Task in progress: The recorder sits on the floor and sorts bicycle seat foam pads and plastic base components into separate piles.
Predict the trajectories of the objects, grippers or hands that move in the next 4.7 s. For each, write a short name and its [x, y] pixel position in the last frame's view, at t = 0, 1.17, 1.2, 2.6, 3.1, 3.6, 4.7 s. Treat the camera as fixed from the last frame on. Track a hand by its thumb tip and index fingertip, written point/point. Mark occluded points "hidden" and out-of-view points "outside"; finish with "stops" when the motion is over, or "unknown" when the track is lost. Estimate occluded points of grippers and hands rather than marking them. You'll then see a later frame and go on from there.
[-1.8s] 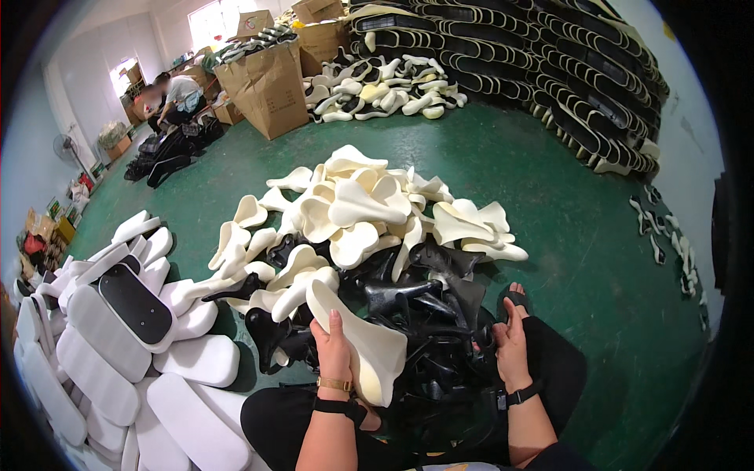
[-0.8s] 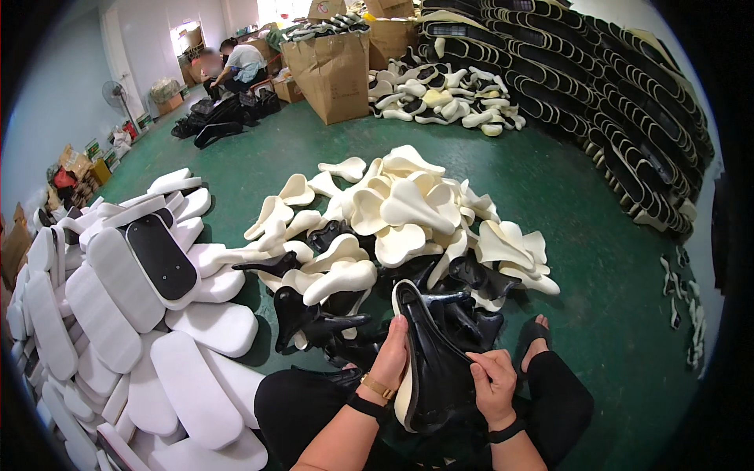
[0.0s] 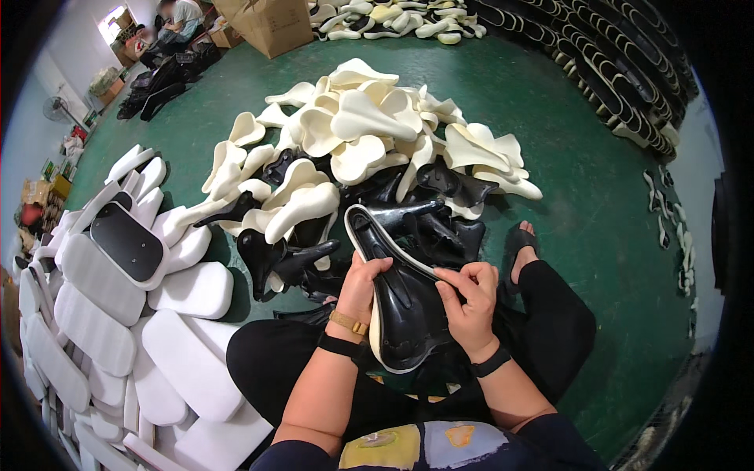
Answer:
cream foam saddle pad: [376, 300] [644, 179] [668, 173] hidden hidden hidden hidden
black plastic saddle base: [405, 297] [667, 199] [686, 180] hidden hidden hidden hidden
cream foam saddle pad: [306, 207] [306, 207] [306, 207] [311, 212] [265, 206] [423, 312] [403, 299]
black plastic saddle base: hidden hidden hidden [383, 249] [430, 202] [507, 250] [435, 291]
left hand: [387, 259]/[384, 247] [384, 245]/[372, 231] [380, 244]/[370, 233] [287, 242]/[274, 225] [195, 172]/[214, 162] [382, 248]/[414, 251] [370, 245]/[403, 238]
right hand: [442, 284]/[445, 269] [672, 261]/[668, 250] [673, 261]/[670, 250] [379, 275]/[379, 275] [459, 219]/[457, 214] [546, 262]/[536, 256] [477, 282]/[477, 277]

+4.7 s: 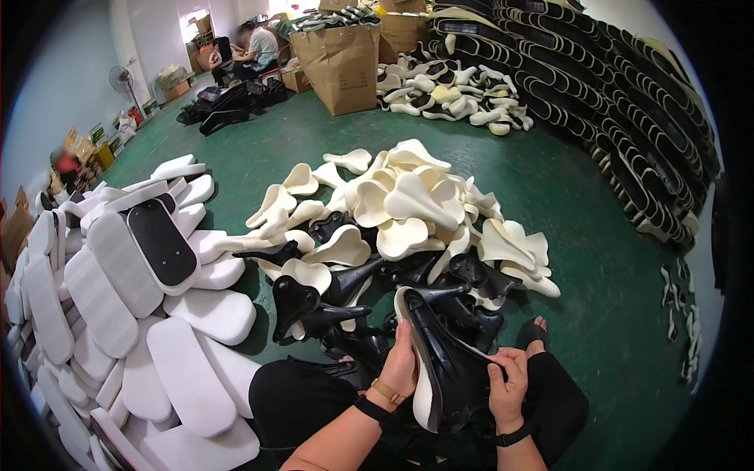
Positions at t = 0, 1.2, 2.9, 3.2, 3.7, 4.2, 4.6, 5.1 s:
black plastic saddle base: [452, 367] [437, 371] hidden hidden hidden hidden hidden hidden
cream foam saddle pad: [488, 303] [488, 303] [488, 303] [488, 303] [481, 308] [497, 290] [533, 306] [426, 354]
black plastic saddle base: hidden [331, 366] [331, 366] [331, 366] [333, 349] [355, 284] [428, 292] [451, 337]
left hand: [405, 319]/[433, 318] [427, 337]/[422, 320] [211, 292]/[218, 272] [298, 378]/[295, 358] [314, 385]/[315, 368] [323, 321]/[313, 299] [395, 276]/[377, 251] [411, 322]/[424, 318]
right hand: [490, 364]/[491, 360] [473, 360]/[475, 353] [695, 342]/[693, 331] [559, 305]/[557, 302] [494, 308]/[507, 301] [519, 300]/[517, 302] [565, 328]/[550, 308] [478, 367]/[467, 349]

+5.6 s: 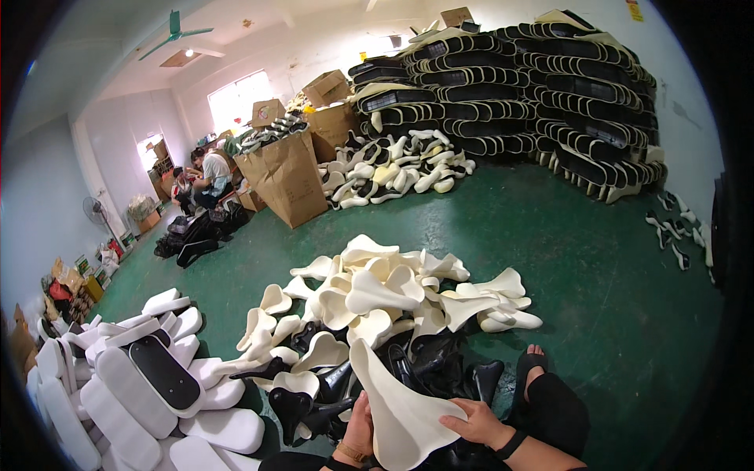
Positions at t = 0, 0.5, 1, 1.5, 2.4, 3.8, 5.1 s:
cream foam saddle pad: [401, 414] [395, 417] [398, 409] [395, 418] [389, 423] [415, 400] hidden
black plastic saddle base: [415, 429] [443, 442] [493, 361] [419, 406] [411, 417] [408, 417] hidden
left hand: [355, 393]/[391, 388] [359, 396]/[392, 396] [358, 389]/[382, 389] [383, 391]/[404, 388] [386, 397]/[406, 392] [393, 407]/[394, 398] [418, 404]/[415, 393]
right hand: [444, 420]/[444, 406] [450, 409]/[443, 396] [522, 360]/[518, 353] [465, 400]/[463, 392] [453, 407]/[450, 399] [440, 413]/[442, 405] [509, 317]/[521, 290]

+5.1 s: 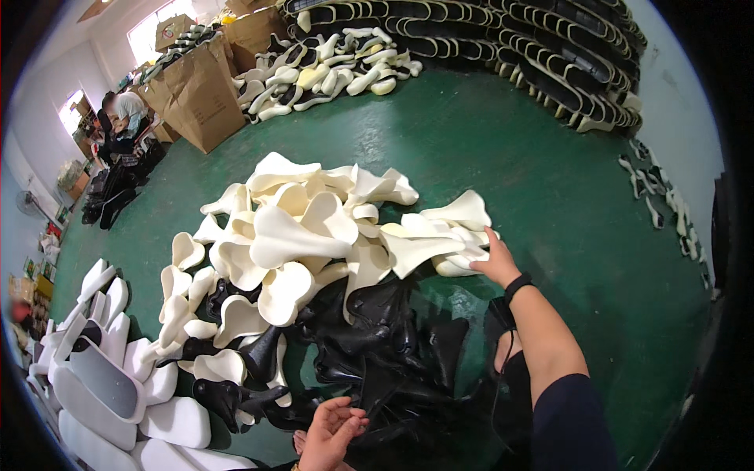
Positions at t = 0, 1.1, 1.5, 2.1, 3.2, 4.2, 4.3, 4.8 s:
cream foam saddle pad: [418, 250] [299, 409] [290, 398] [417, 408] [362, 395] [354, 414] [348, 417] [326, 428]
black plastic saddle base: hidden [394, 375] [396, 374] [380, 341] [346, 419] [335, 427] [333, 428] [338, 432]
left hand: [356, 419]/[351, 399] [255, 416]/[244, 394] [214, 414]/[229, 392] outside/[406, 439] [267, 404]/[305, 380] [265, 411]/[299, 387] [266, 412]/[294, 390] [285, 414]/[293, 393]
right hand: [473, 262]/[489, 226] [411, 378]/[406, 371] [412, 353]/[415, 351] [413, 358]/[421, 350] outside/[371, 456] outside/[341, 469] outside/[336, 470] outside/[328, 470]

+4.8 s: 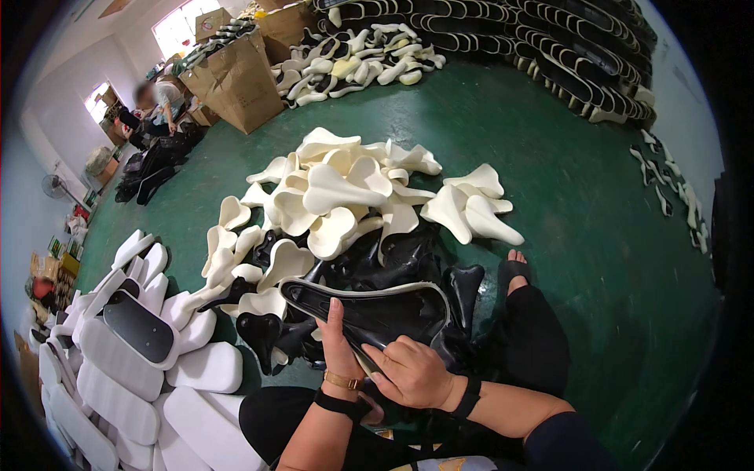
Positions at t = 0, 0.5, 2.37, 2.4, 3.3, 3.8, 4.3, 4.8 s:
black plastic saddle base: [379, 316] [369, 321] [668, 109] [662, 108] hidden hidden hidden hidden
cream foam saddle pad: [448, 211] [448, 211] [448, 211] [448, 211] [406, 271] [335, 318] [337, 320] [355, 319]
black plastic saddle base: hidden hidden [426, 332] [426, 332] [426, 332] [430, 364] [458, 260] [430, 260]
left hand: [336, 303]/[342, 291] [331, 302]/[342, 294] [392, 307]/[389, 301] [393, 308]/[390, 302] [411, 327]/[379, 282] [336, 306]/[314, 294] [295, 302]/[297, 293] [314, 296]/[320, 288]
right hand: [378, 373]/[370, 347] [404, 340]/[395, 321] [562, 202]/[559, 203] [547, 209]/[544, 210] [428, 291]/[404, 276] [434, 338]/[445, 334] [489, 270]/[486, 252] [474, 267]/[452, 255]

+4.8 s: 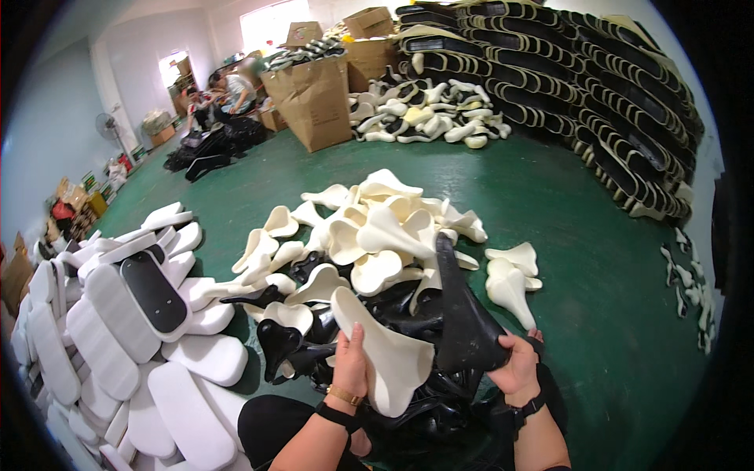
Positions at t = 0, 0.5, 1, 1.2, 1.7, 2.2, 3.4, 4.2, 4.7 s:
cream foam saddle pad: [386, 356] [393, 364] [393, 370] [390, 369] [392, 361] [395, 369] [372, 378] [381, 393] hidden
black plastic saddle base: [467, 320] [422, 339] [413, 340] [407, 340] [416, 336] [416, 339] [398, 352] [405, 363] hidden
left hand: [358, 325]/[363, 319] [356, 329]/[376, 324] [356, 330]/[377, 327] [357, 331]/[381, 329] [355, 328]/[376, 324] [354, 331]/[385, 324] [362, 340]/[382, 332] [365, 348]/[366, 317] [349, 362]/[354, 335]
right hand: [505, 334]/[489, 320] [431, 385]/[428, 363] [424, 389]/[420, 368] [419, 390]/[416, 368] [427, 393]/[424, 371] [422, 392]/[419, 369] [391, 399]/[390, 374] [429, 396]/[423, 377] unknown

